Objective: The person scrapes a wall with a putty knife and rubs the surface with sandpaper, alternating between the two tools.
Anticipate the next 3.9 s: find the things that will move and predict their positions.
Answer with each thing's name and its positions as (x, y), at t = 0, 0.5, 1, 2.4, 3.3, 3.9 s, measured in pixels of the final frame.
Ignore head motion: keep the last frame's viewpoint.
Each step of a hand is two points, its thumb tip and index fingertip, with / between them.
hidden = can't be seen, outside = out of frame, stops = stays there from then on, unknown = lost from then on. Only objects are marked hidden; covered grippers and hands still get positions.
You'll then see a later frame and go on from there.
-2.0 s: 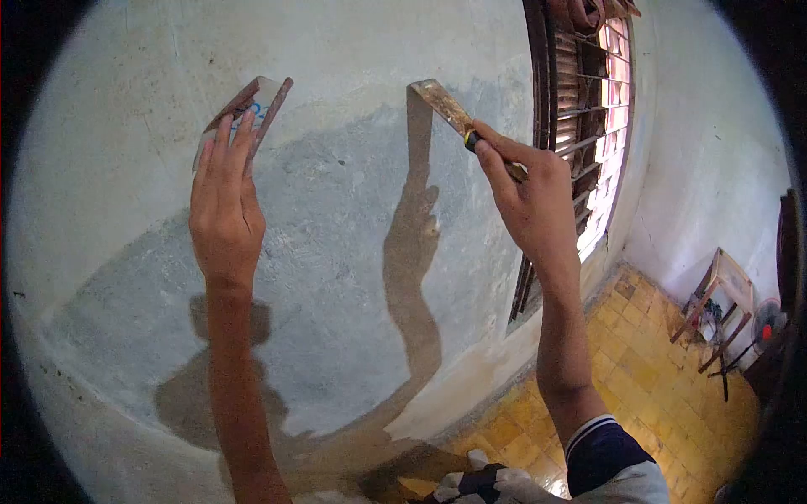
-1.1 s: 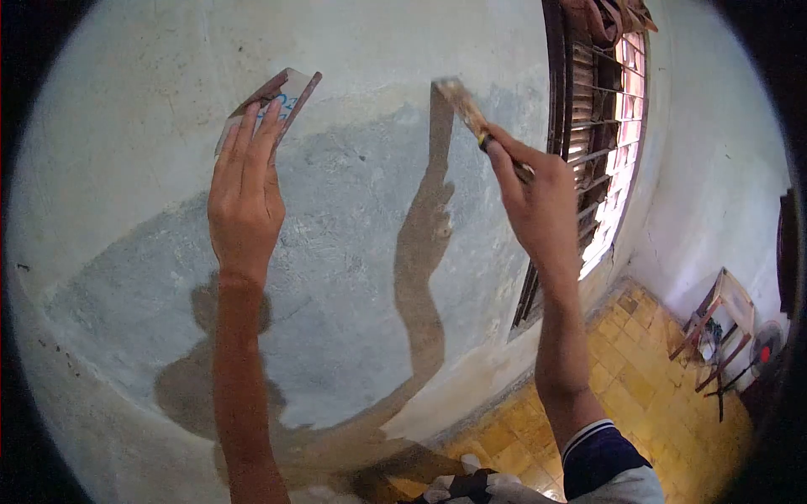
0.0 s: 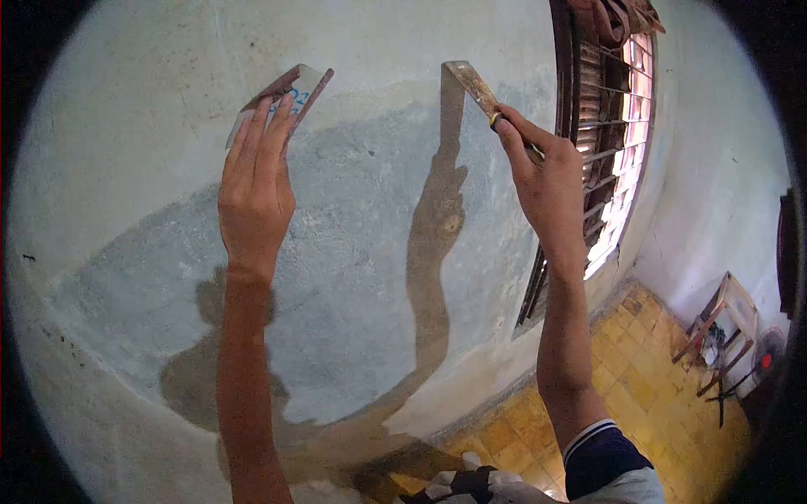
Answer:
putty knife with black and yellow handle: (493, 112) (518, 131) (491, 117) (486, 131) (478, 361) (512, 190)
folded piece of sandpaper: (282, 105) (283, 104) (283, 103) (196, 154) (292, 394) (283, 205)
right hand: (504, 131)/(506, 118) (533, 142)/(533, 124) (500, 135)/(500, 120) (494, 146)/(493, 132) (478, 390)/(486, 369) (512, 225)/(529, 197)

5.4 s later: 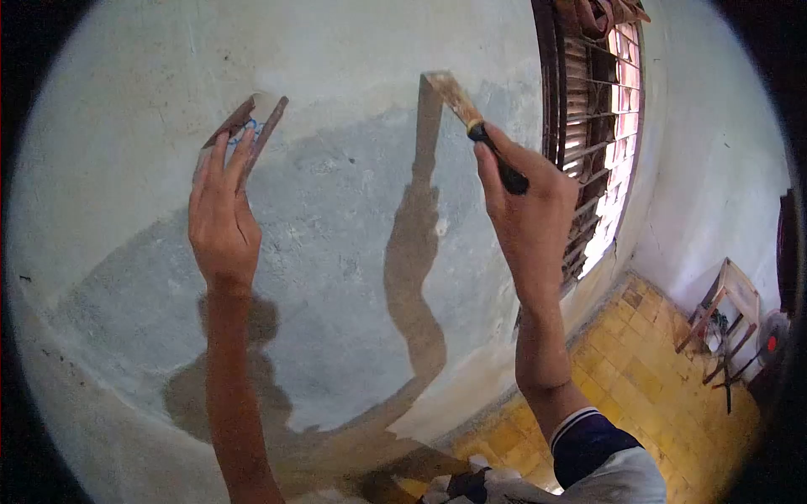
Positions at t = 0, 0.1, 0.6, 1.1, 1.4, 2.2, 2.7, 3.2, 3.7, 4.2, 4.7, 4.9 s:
putty knife with black and yellow handle: (475, 127) (477, 124) (482, 138) (480, 137) (480, 135) (493, 137) (470, 136) (462, 419) (469, 430) (559, 228) (539, 120) (549, 121)
folded piece of sandpaper: (245, 134) (243, 135) (244, 135) (242, 137) (242, 137) (244, 135) (245, 137) (233, 315) (378, 428) (371, 423) (271, 363) (207, 311)
left hand: (233, 180)/(237, 144) (234, 179)/(237, 143) (237, 179)/(240, 143) (237, 180)/(240, 144) (240, 180)/(242, 141) (237, 181)/(242, 144) (237, 180)/(241, 141) (248, 347)/(226, 329) (376, 449)/(361, 434) (376, 443)/(359, 434) (290, 386)/(266, 381) (227, 333)/(203, 338)
right hand: (487, 150)/(494, 128) (490, 146)/(497, 129) (491, 159)/(501, 132) (491, 159)/(500, 138) (490, 158)/(499, 135) (499, 164)/(512, 136) (478, 161)/(483, 133) (471, 434)/(465, 428) (480, 440)/(485, 428) (570, 255)/(580, 236) (547, 140)/(555, 124) (559, 138)/(567, 125)

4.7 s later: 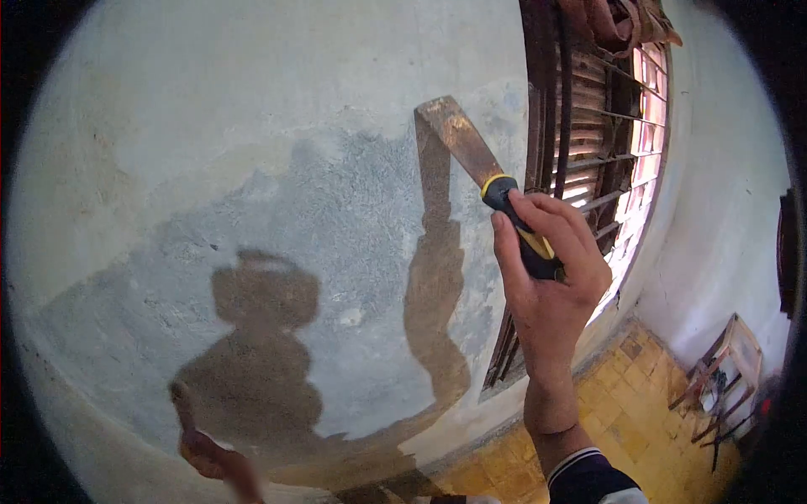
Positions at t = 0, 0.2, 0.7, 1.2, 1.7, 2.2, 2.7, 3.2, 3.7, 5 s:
putty knife with black and yellow handle: (493, 184) (509, 188) (501, 183) (468, 175) (497, 162) (484, 181) (493, 154) (472, 186) (485, 170) (477, 165)
folded piece of sandpaper: (184, 411) (128, 357) (99, 132) (106, 130) (107, 133) (109, 133) (109, 129) hidden hidden (108, 134)
left hand: (195, 437)/(182, 423) (141, 382)/(127, 379) (91, 178)/(86, 141) (98, 178)/(96, 140) (111, 172)/(104, 133) stops
right hand: (503, 219)/(519, 194) (523, 219)/(539, 198) (511, 215)/(524, 198) (477, 214)/(489, 188) (511, 202)/(520, 162) (493, 203)/(497, 167) (508, 182)/(515, 148) (497, 206)/(510, 178) (490, 191)/(506, 164) (479, 184)/(497, 158)

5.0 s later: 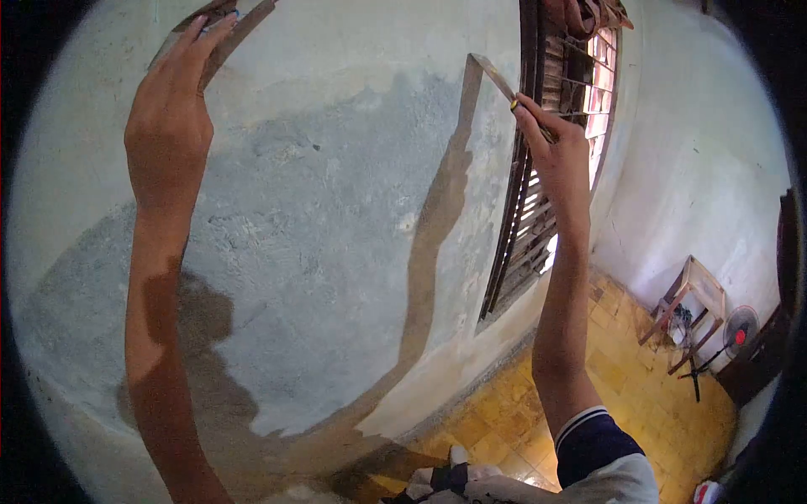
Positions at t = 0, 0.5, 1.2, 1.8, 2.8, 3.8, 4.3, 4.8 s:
putty knife with black and yellow handle: (513, 101) (516, 130) (483, 450) (563, 257) (517, 114) (521, 144) (513, 128) (511, 130)
folded piece of sandpaper: (214, 29) (218, 26) (234, 139) (392, 404) (446, 403) (434, 400) (437, 394) (428, 406)
left hand: (191, 75)/(221, 28) (189, 77)/(221, 29) (241, 196)/(229, 150) (401, 421)/(381, 416) (460, 411)/(435, 421) (447, 411)/(421, 418) (456, 400)/(430, 411) (443, 414)/(419, 425)
right hand: (519, 110)/(522, 99) (524, 151)/(527, 135) (488, 462)/(492, 456) (558, 277)/(572, 266) (535, 203)/(522, 161) (548, 236)/(540, 183) (541, 229)/(528, 169) (526, 214)/(522, 163)

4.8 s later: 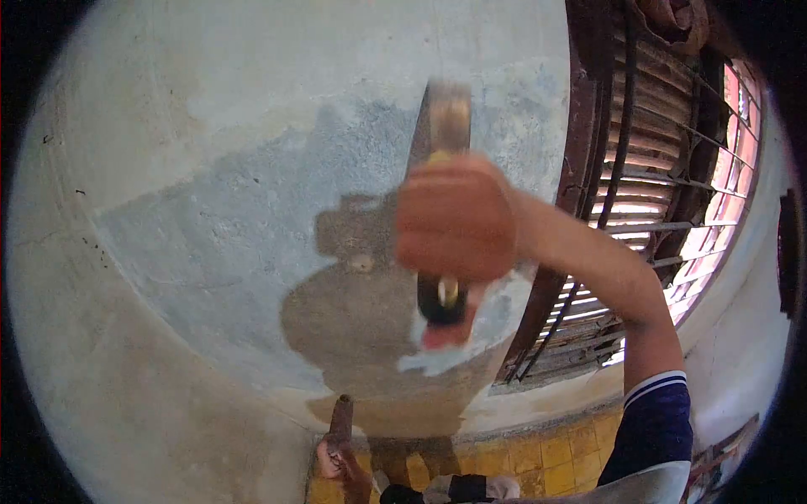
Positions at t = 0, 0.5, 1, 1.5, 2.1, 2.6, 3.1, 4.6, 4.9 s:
putty knife with black and yellow handle: (446, 189) (447, 217) (431, 242) (438, 229) (443, 212) (468, 212) (528, 150) (547, 408) (518, 434)
folded piece of sandpaper: (339, 426) (351, 426) (350, 434) (345, 436) (346, 433) (346, 434) (351, 428) (376, 101) (556, 95)
left hand: (339, 439)/(325, 434) (348, 442)/(340, 433) (351, 447)/(339, 439) (346, 448)/(337, 443) (346, 446)/(335, 443) (346, 445)/(336, 437) (352, 442)/(340, 435) (372, 149)/(371, 115) (537, 137)/(561, 109)
right hand: (415, 322)/(430, 248) (429, 350)/(441, 267) (425, 383)/(426, 326) (416, 371)/(426, 309) (422, 337)/(428, 251) (446, 326)/(456, 260) (488, 264)/(511, 187) (525, 457)/(531, 423) (504, 458)/(504, 445)

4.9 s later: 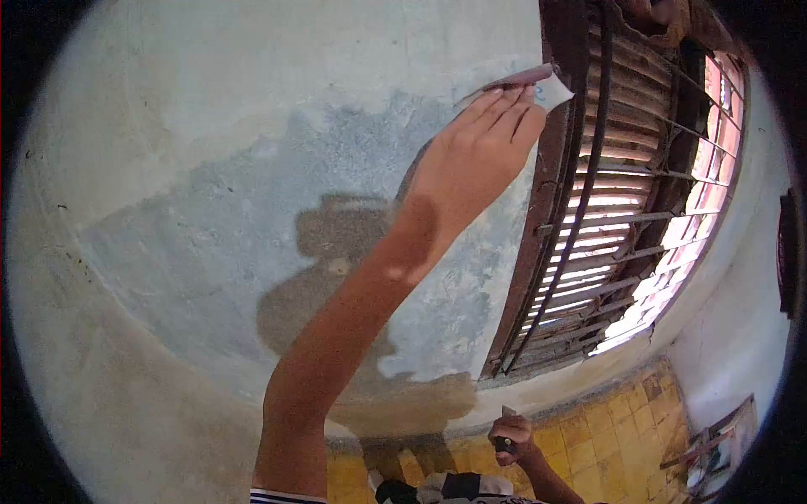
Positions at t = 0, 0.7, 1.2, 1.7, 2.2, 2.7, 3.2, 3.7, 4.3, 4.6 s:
putty knife with black and yellow handle: (506, 428) (455, 431) (412, 440) (291, 308) (291, 239) (292, 238) (277, 245) (262, 244) (314, 326) (363, 466)
folded piece of sandpaper: (527, 92) (267, 387) (309, 456) (303, 455) (296, 445) (302, 445) (302, 448) (293, 451) (293, 451) (278, 429)
left hand: (508, 135)/(532, 106) (267, 396)/(263, 389) (310, 462)/(307, 456) (300, 463)/(300, 456) (294, 455)/(296, 450) (298, 453)/(302, 449) (294, 462)/(297, 456) (291, 464)/(289, 456) (291, 463)/(284, 454) (259, 445)/(247, 453)
right hand: (493, 453)/(493, 439) (444, 444)/(451, 426) (385, 477)/(401, 455) (279, 429)/(289, 374) (291, 363)/(297, 290) (301, 351)/(293, 281) (289, 367)/(280, 293) (272, 370)/(269, 292) (320, 458)/(321, 395) outside/(343, 484)

